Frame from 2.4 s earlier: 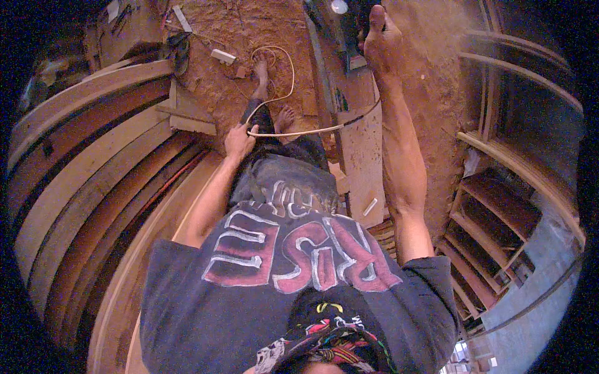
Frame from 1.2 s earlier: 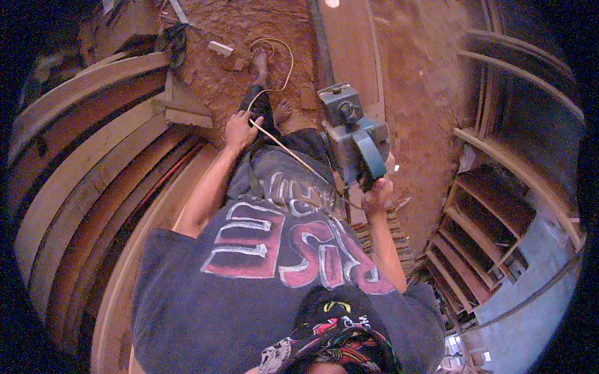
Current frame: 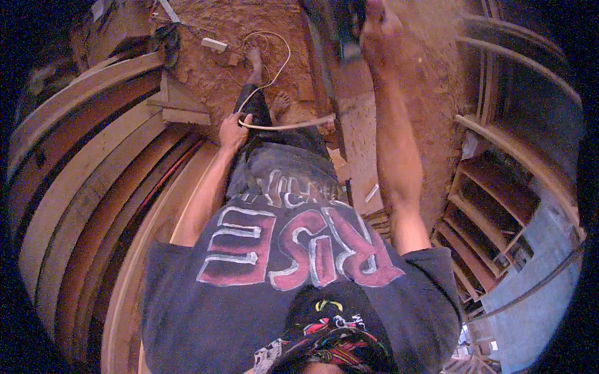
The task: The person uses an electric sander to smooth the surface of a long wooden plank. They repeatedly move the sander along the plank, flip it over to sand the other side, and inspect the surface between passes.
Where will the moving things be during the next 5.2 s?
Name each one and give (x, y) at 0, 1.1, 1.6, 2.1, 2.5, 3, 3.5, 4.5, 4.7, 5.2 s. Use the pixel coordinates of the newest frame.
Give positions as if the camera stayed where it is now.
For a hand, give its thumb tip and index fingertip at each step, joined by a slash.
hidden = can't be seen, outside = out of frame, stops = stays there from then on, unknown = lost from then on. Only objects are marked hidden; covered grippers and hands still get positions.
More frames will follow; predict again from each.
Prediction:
teal and grey electric planer (sander): (339, 19) (359, 96) (343, 21) (354, 58) (360, 118) (348, 27) (343, 94) (366, 118) (375, 59) outside
cream-coloured power cord: (267, 128) (283, 111) (271, 117) (256, 132) (273, 142) (258, 143) (267, 147) (267, 144) (252, 138) (256, 111)
left hand: (251, 115)/(242, 115) (278, 56)/(279, 44) (286, 58)/(290, 50) (253, 88)/(253, 76) (260, 109)/(260, 100) (249, 111)/(251, 103) (257, 113)/(259, 106) (258, 105)/(261, 94) (239, 95)/(243, 82) (226, 89)/(224, 82)
right hand: (374, 3)/(363, 18) (388, 127)/(385, 122) (379, 20)/(374, 25) (384, 79)/(380, 77) (387, 150)/(380, 146) (388, 22)/(365, 33) (375, 128)/(366, 126) (387, 159)/(383, 148) (408, 87)/(391, 87) outside

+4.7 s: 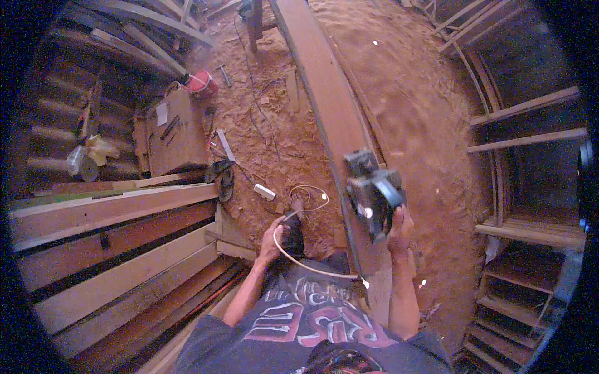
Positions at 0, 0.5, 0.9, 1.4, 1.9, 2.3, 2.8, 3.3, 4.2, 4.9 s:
teal and grey electric planer (sander): (373, 194) (369, 129) (369, 129) (372, 133) (368, 146) (369, 139) (379, 142) (376, 281) (374, 120) (375, 224)
cream-coloured power cord: (290, 259) (294, 239) (297, 240) (294, 222) (293, 238) (300, 233) (308, 235) (315, 275) (312, 228) (301, 261)
left hand: (282, 226)/(285, 217) (273, 221)/(271, 216) (275, 235)/(274, 229) (270, 214)/(269, 208) (278, 223)/(276, 218) (282, 222)/(280, 215) (288, 245)/(286, 238) (300, 269)/(303, 264) (288, 238)/(290, 229) (284, 238)/(288, 232)
right hand: (397, 209)/(389, 211) (393, 127)/(386, 132) (395, 127)/(386, 131) (393, 133)/(386, 136) (393, 145)/(385, 147) (394, 136)/(387, 140) (400, 134)/(394, 130) (386, 303)/(380, 299) (404, 112)/(394, 130) (395, 244)/(386, 250)

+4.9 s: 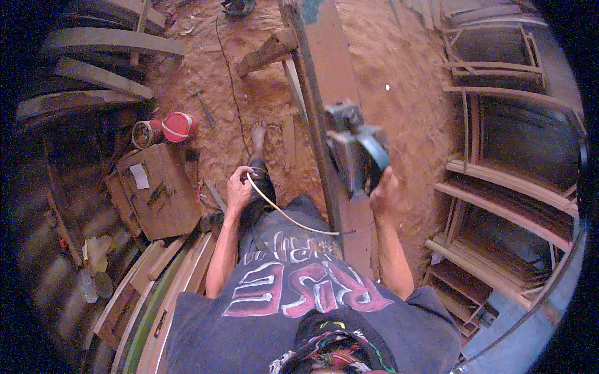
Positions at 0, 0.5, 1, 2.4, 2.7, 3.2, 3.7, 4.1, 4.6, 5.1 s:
teal and grey electric planer (sander): (357, 148) (341, 17) (351, 172) (360, 162) (346, 85) (334, 49) (363, 166) (359, 57) (339, 89) (349, 214)
cream-coloured power cord: (271, 203) (281, 161) (270, 206) (269, 201) (270, 198) (268, 180) (280, 195) (276, 180) (250, 175) (271, 182)
left hand: (248, 178)/(252, 170) (247, 181)/(250, 170) (246, 180)/(248, 174) (251, 177)/(251, 173) (251, 175)/(251, 171) (253, 166)/(250, 163) (270, 166)/(265, 164) (264, 154)/(259, 152) (240, 139)/(235, 136) (253, 152)/(258, 141)
right hand: (385, 169)/(373, 178) (367, 2)/(359, 24) (378, 197)/(365, 198) (382, 188)/(377, 183) (378, 92)/(370, 98) (375, 50)/(369, 53) (385, 194)/(378, 189) (389, 57)/(380, 64) (365, 100)/(359, 105) (370, 229)/(353, 230)

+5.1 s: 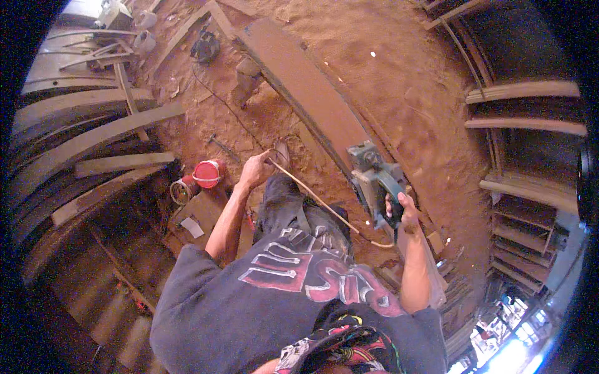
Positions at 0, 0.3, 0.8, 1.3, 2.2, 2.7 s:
teal and grey electric planer (sander): (378, 184) (388, 218) (395, 260) (386, 272) (434, 211) (426, 207)
cream-coloured power cord: (300, 184) (301, 190) (334, 180) (363, 190) (390, 207) (380, 210)
left hand: (273, 166)/(272, 154) (281, 162)/(283, 150) (332, 140)/(337, 128) (328, 110)/(321, 87) (350, 134)/(334, 118) (375, 177)/(354, 173)
right hand: (403, 192)/(389, 198) (417, 227)/(401, 225) (418, 290)/(411, 273) (398, 290)/(390, 280) (442, 215)/(437, 216) (434, 207)/(431, 212)

